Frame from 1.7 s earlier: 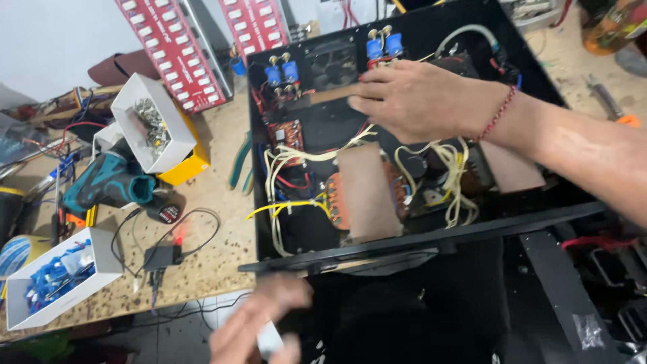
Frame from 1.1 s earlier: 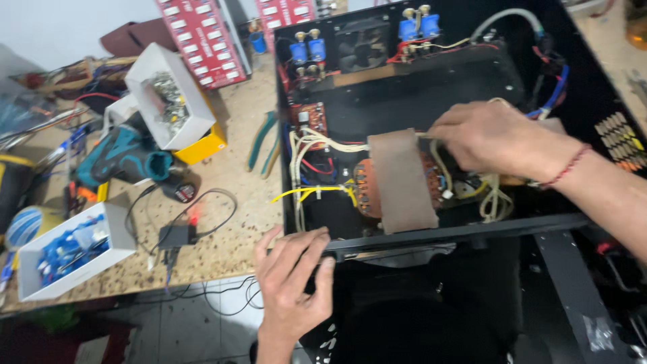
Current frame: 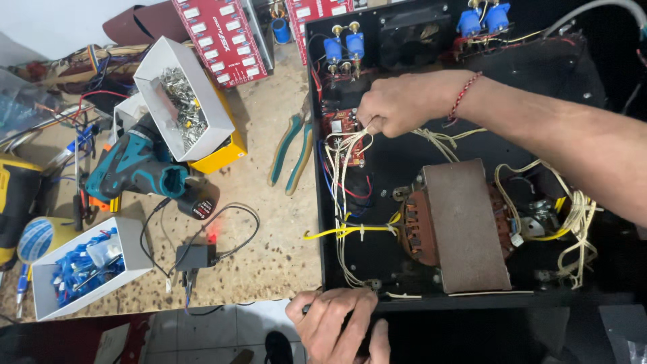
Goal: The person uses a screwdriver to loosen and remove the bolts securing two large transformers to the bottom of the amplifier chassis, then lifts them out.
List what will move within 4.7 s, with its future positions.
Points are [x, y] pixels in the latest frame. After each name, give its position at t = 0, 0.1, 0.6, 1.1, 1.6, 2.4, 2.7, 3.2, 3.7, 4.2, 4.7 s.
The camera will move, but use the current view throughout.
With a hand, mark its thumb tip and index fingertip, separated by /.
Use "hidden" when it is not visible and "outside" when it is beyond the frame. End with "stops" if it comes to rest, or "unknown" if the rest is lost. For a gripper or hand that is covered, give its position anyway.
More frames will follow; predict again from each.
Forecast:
bundle of cream wires: [372, 131] [373, 131] [339, 165] [380, 166] [376, 159] [366, 157] [375, 159] stops
left hand: [379, 315]/[379, 303] [381, 316]/[380, 301] [390, 322]/[382, 303] [379, 314]/[379, 307] [377, 315]/[380, 304] [350, 311]/[372, 305] [352, 304]/[372, 299] [357, 306]/[375, 303] [358, 303]/[373, 301] [352, 297]/[372, 302] [362, 312]/[377, 300]
right hand: [390, 119]/[393, 119] [390, 121]/[397, 125] [357, 185]/[333, 173] [407, 170]/[409, 183] [365, 168]/[384, 164] [349, 142]/[361, 140] [354, 147]/[371, 141] [385, 91]/[392, 89] [356, 93]/[373, 94] [316, 88]/[316, 87] [324, 66]/[325, 70]

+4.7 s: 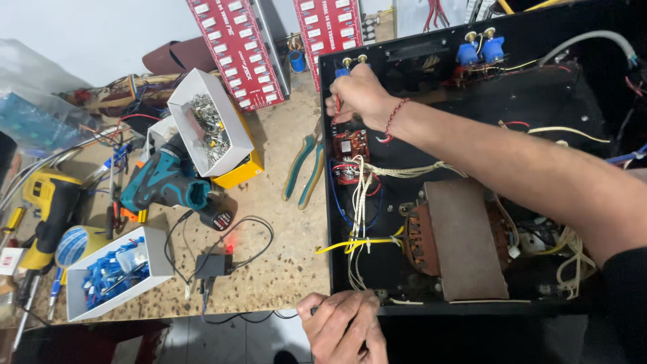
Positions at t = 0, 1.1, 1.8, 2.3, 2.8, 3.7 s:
teal and yellow cutting pliers: [306, 164] [306, 164] [306, 164] [311, 160] [274, 153] [359, 54]
left hand: [366, 311]/[380, 301] [359, 323]/[372, 313] [357, 334]/[368, 313] [325, 188]/[287, 168] [264, 173]/[267, 210] [292, 134]/[287, 137]
right hand: [333, 94]/[334, 98] [342, 124]/[352, 113] [381, 139]/[364, 139] [386, 124]/[364, 112] [371, 164]/[348, 132] [351, 11]/[352, 25]

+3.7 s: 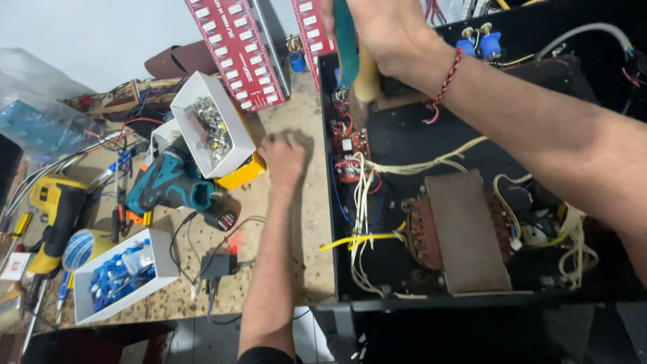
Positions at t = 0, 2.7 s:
left hand: [291, 136]/[286, 139] [303, 144]/[281, 132]
right hand: [345, 14]/[346, 27] [478, 78]/[467, 65]

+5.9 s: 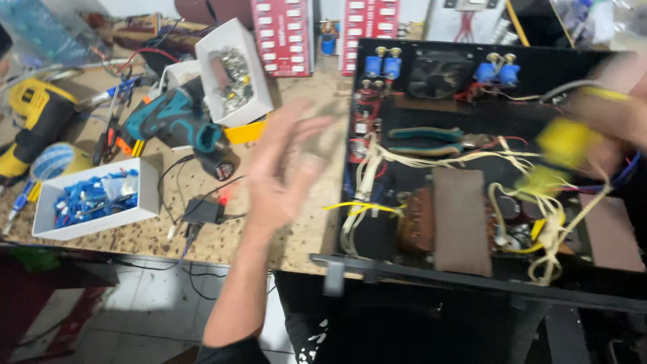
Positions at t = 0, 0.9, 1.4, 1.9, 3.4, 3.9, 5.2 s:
yellow-handled screwdriver: [561, 147] [276, 104] [278, 106] [279, 106] [287, 107] stops
left hand: [318, 156]/[310, 106] [258, 97]/[261, 93] [264, 100]/[263, 92] [262, 100]/[264, 94] [269, 105]/[269, 99] [270, 105]/[271, 100] [269, 90]/[282, 113]
right hand: [521, 97]/[566, 117] [324, 61]/[328, 66] [327, 71]/[326, 72] [323, 73]/[321, 75] [326, 78]/[320, 81] [324, 80]/[320, 80] [286, 119]/[302, 117]

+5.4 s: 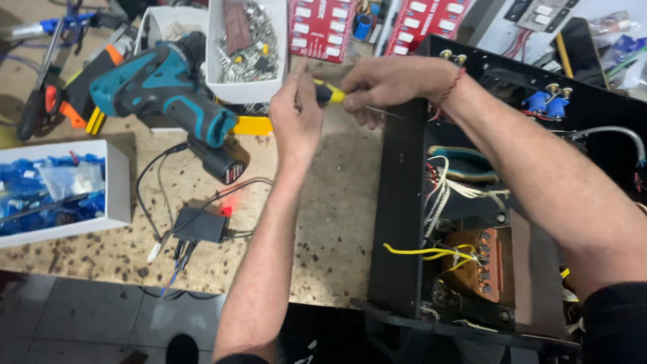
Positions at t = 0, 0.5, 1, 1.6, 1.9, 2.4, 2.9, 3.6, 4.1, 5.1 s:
yellow-handled screwdriver: [336, 96] [337, 110] [347, 104] [323, 118] [343, 106] [334, 100] [356, 100] [354, 98] [338, 109] [344, 100]
left hand: [313, 81]/[311, 65] [318, 81]/[313, 115] [329, 96]/[335, 95] [305, 97]/[306, 124] [326, 101]/[340, 84] [319, 75]/[323, 97] [346, 94]/[352, 77] [340, 91]/[349, 73] [328, 76]/[333, 109] [334, 91]/[341, 85]
right hand: [340, 108]/[361, 120] [380, 78]/[383, 85] [448, 105]/[447, 95] [413, 128]/[421, 121] [412, 120]/[420, 121] [418, 119]/[424, 121] [407, 125]/[417, 121] [396, 128]/[407, 118] [400, 128]/[409, 119] [411, 125]/[422, 121]

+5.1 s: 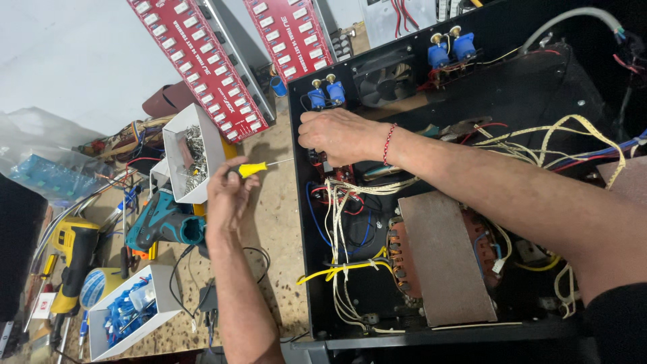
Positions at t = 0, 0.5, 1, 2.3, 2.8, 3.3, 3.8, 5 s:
yellow-handled screwdriver: [253, 169] [252, 166] [246, 171] [247, 171] [240, 170] [259, 161] [256, 183] [268, 169]
left hand: [236, 171]/[245, 159] [231, 161]/[239, 161] [224, 170]/[232, 158] [217, 161]/[238, 163] [212, 166]/[212, 155] [243, 152]/[249, 163] [247, 191]/[248, 175] [263, 173]/[264, 171]
right hand: [318, 154]/[316, 150] [325, 164]/[321, 151] [325, 143]/[323, 148] [327, 144]/[323, 150] [329, 144]/[325, 149] [326, 143]/[329, 147] [321, 156]/[319, 151] [335, 156]/[329, 147]

